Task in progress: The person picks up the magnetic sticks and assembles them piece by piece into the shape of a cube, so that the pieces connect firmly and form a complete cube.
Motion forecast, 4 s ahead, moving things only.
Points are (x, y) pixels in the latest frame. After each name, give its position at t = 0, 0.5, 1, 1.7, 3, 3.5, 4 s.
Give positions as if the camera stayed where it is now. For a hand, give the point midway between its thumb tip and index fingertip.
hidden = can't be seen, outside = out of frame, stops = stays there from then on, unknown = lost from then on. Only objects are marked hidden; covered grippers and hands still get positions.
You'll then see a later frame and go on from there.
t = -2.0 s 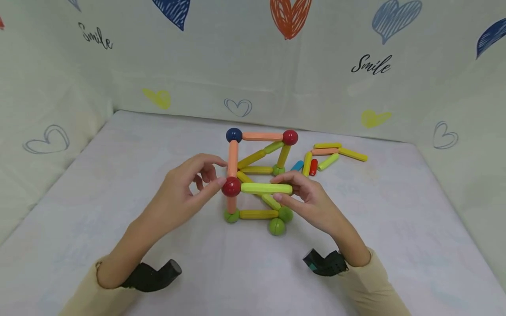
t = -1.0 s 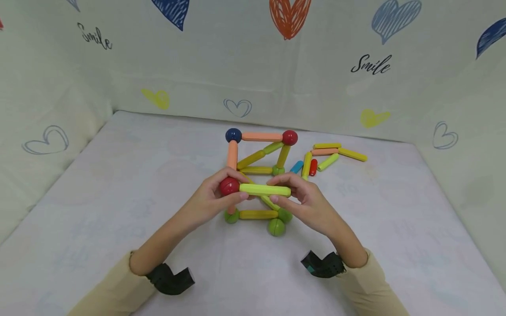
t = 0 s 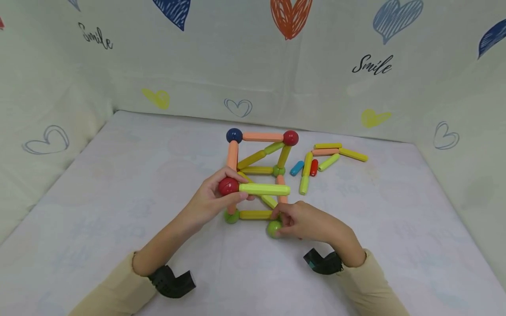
green magnetic ball: (274, 229) (270, 235) (285, 206) (299, 189) stops
right hand: (272, 231) (266, 240) (281, 210) (296, 193) (321, 178) (332, 166) (328, 170)

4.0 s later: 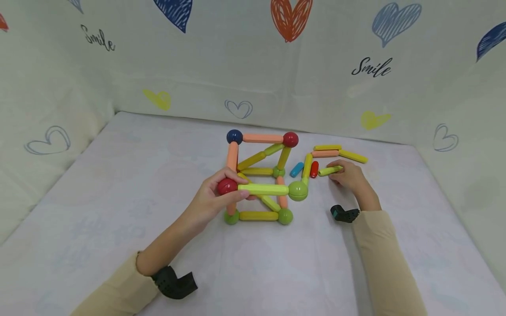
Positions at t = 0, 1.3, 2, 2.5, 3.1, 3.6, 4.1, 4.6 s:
long lime green magnetic stick: (330, 170) (318, 185) (292, 206) stops
left hand: (244, 188) (243, 189) (243, 189) (244, 188) (245, 188) (238, 185) (230, 186) (229, 187)
right hand: (328, 171) (308, 191) (288, 210) (284, 213) (282, 212) (299, 207) (312, 179) (308, 172)

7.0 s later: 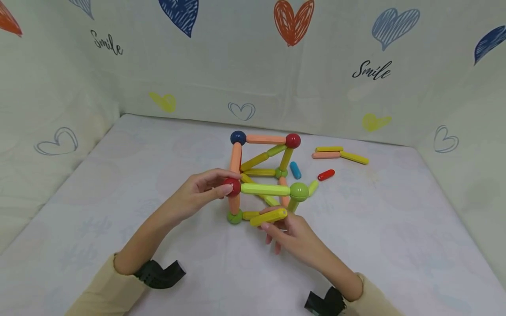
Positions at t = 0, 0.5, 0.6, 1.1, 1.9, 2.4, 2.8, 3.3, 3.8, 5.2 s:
long yellow magnetic stick: (268, 217) (255, 208) stops
short lime green magnetic stick: (313, 187) (313, 187) (313, 187) (313, 187) (313, 187) (313, 186) (313, 191) (314, 203) (289, 212) (283, 197)
right hand: (258, 224) (244, 216) (244, 215) (257, 222) (317, 186) (313, 188) (311, 192) (310, 206) (285, 216) (273, 203)

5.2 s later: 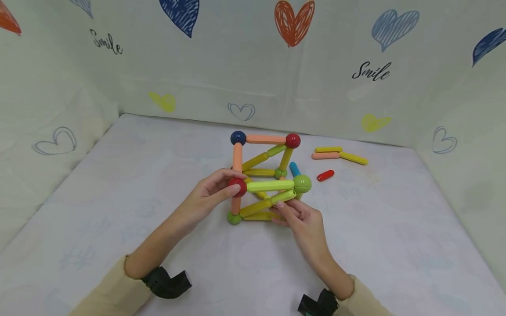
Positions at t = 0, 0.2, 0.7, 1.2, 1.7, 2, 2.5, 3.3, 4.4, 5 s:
green magnetic ball: (302, 183) (302, 183) (302, 183) (304, 188) (305, 191) (304, 192) (304, 192) (272, 209) (270, 208) (261, 210)
long lime green magnetic stick: (270, 185) (270, 185) (271, 185) (271, 188) (272, 189) (272, 190) (271, 190) (247, 186) (245, 185) (243, 182)
long lime green magnetic stick: (293, 206) (293, 206) (293, 206) (292, 210) (292, 210) (292, 209) (294, 207) (266, 223) (265, 223) (256, 224)
long yellow magnetic stick: (255, 208) (255, 208) (255, 208) (255, 208) (255, 208) (255, 208) (256, 208) (241, 200) (238, 200) (235, 195)
short lime green magnetic stick: (283, 197) (283, 197) (283, 198) (283, 198) (283, 198) (283, 198) (283, 201) (258, 205) (254, 205) hidden
left hand: (240, 184) (241, 183) (241, 183) (241, 184) (236, 185) (229, 203) (234, 219) (221, 192) (257, 235) (253, 238)
right hand: (273, 203) (273, 206) (297, 194) (294, 194) (295, 195) (294, 196) (286, 218) (263, 233) (294, 193) (295, 201)

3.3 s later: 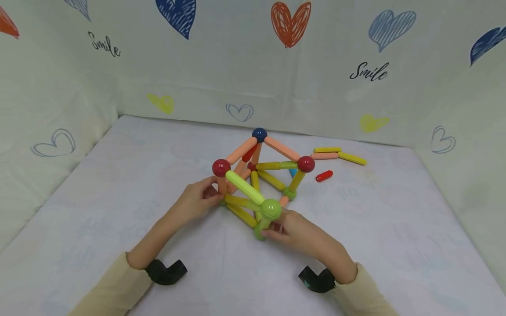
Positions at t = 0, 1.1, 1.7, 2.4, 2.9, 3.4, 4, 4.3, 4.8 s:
magnetic stick-and-ball cube frame: (261, 182) (261, 182) (263, 183) (266, 173) stops
green magnetic ball: (270, 210) (268, 209) (259, 211) (235, 179) stops
long lime green magnetic stick: (244, 187) (243, 187) (241, 184) (239, 155) stops
long lime green magnetic stick: (264, 224) (263, 224) (254, 225) (235, 196) stops
left hand: (219, 193) (255, 235) (251, 239) (233, 206) (233, 203) (226, 200) (228, 181) (232, 183) (232, 183)
right hand: (261, 234) (292, 193) (293, 201) (286, 209) (285, 209) (302, 204) (337, 165) (333, 161) (333, 160)

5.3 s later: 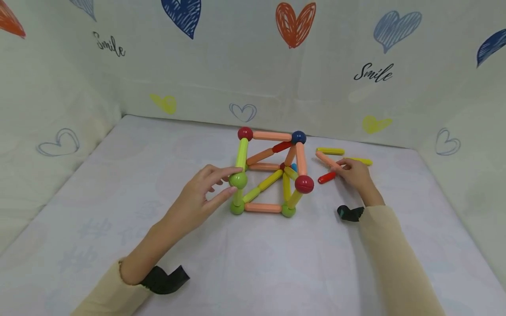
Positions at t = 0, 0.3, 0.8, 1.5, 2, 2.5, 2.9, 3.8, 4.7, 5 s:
long peach magnetic stick: (328, 161) (333, 150) (281, 169) (270, 181) stops
long yellow magnetic stick: (361, 162) (361, 162) (361, 162) (361, 162) (361, 162) (361, 162) (361, 162) (351, 166) (346, 180) (320, 221)
right hand: (334, 166) (335, 158) (294, 180) (283, 188) (282, 188) (308, 171) (338, 167) (357, 163) (348, 173) (316, 210)

